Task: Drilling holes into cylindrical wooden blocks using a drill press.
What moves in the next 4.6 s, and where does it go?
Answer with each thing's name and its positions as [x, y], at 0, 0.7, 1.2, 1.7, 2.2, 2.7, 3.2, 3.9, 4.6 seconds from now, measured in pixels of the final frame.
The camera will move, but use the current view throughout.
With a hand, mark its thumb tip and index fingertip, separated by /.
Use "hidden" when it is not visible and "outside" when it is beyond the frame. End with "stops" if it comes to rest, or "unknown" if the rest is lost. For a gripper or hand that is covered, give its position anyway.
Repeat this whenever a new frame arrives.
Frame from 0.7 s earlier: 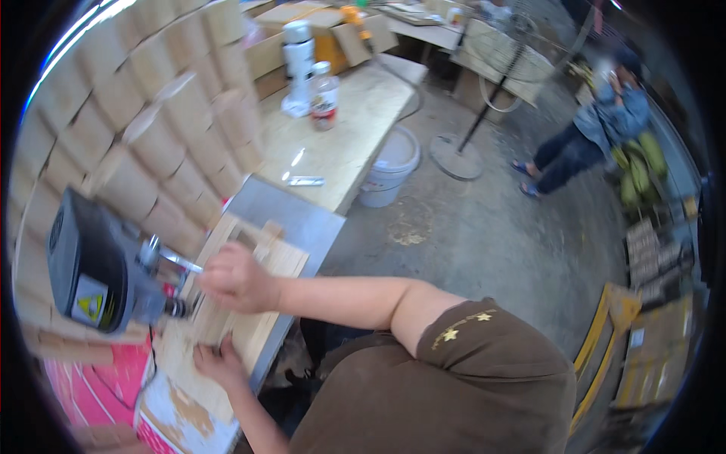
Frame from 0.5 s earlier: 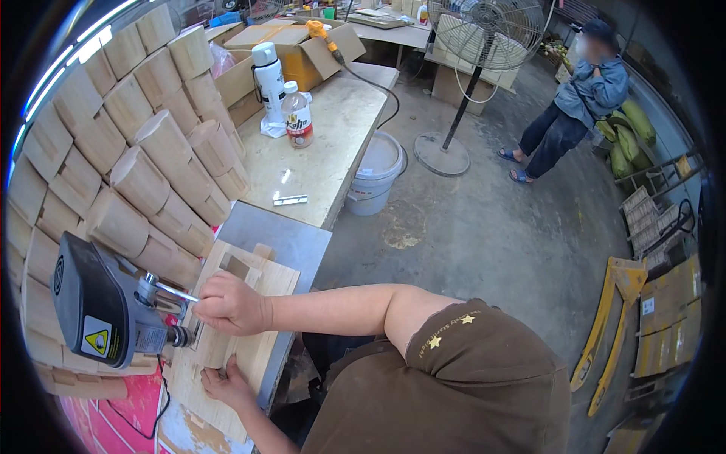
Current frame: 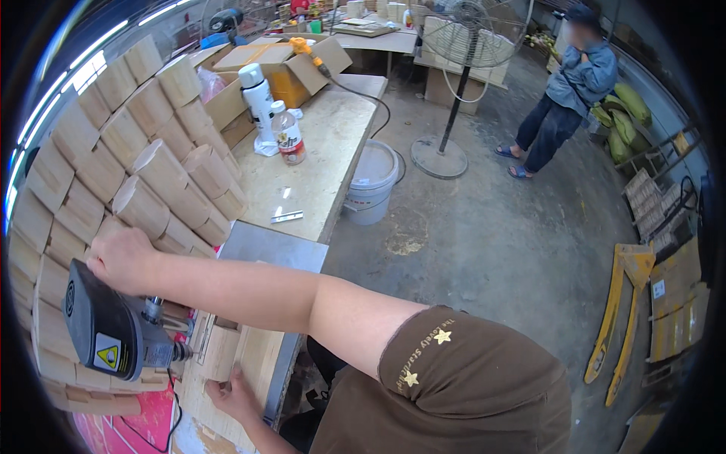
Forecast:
cylindrical wooden block: [218, 353] [210, 421] [225, 394] [230, 348] [219, 353] [222, 357] [220, 377] [221, 352] [225, 358]
wooden drilling jig with metal guide: [227, 328] [230, 354] [240, 343] [241, 319] [222, 339] stops
drill press feed lever with red knob: [136, 289] [119, 288] hidden hidden hidden hidden [186, 314] [143, 293] [193, 312]
left hand: [235, 372]/[222, 371] [213, 435]/[210, 435] [209, 407]/[225, 410] [250, 373]/[222, 372] [244, 380]/[213, 377] [244, 381]/[217, 377] [240, 392]/[225, 392] [243, 373]/[226, 372] [243, 375]/[227, 371]
right hand: [98, 262]/[109, 258] [228, 328]/[225, 315] [245, 315]/[229, 306] [247, 309]/[226, 301] [222, 316]/[204, 307] [98, 251]/[104, 243] [211, 332]/[204, 326] [101, 263]/[112, 264] [209, 335]/[212, 331]

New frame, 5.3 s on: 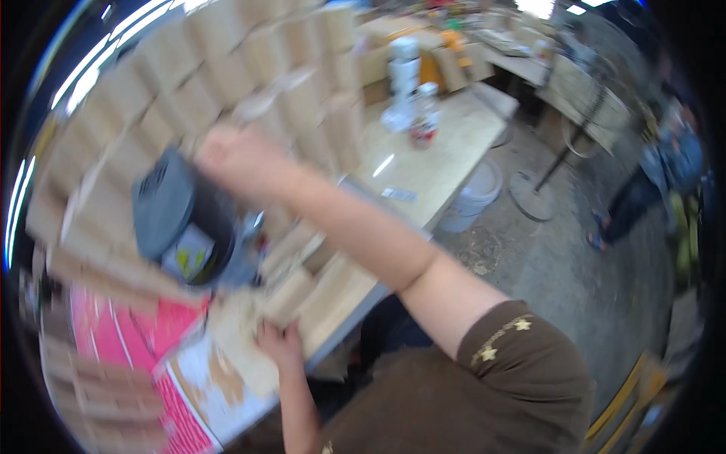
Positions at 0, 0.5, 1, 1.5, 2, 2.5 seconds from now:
cylindrical wooden block: [286, 295] [282, 300] [209, 393] [120, 420] [63, 381] [60, 375]
wooden drilling jig with metal guide: [309, 259] [302, 291] [311, 337] [313, 329] stops
left hand: [295, 319]/[275, 312] [286, 328]/[264, 317] [204, 406]/[195, 396] [126, 427]/[112, 430] unknown
right hand: [210, 164]/[218, 157] [332, 258]/[321, 238] [351, 281]/[342, 261] [359, 279]/[350, 262] [361, 283]/[352, 264] [356, 289]/[352, 270]

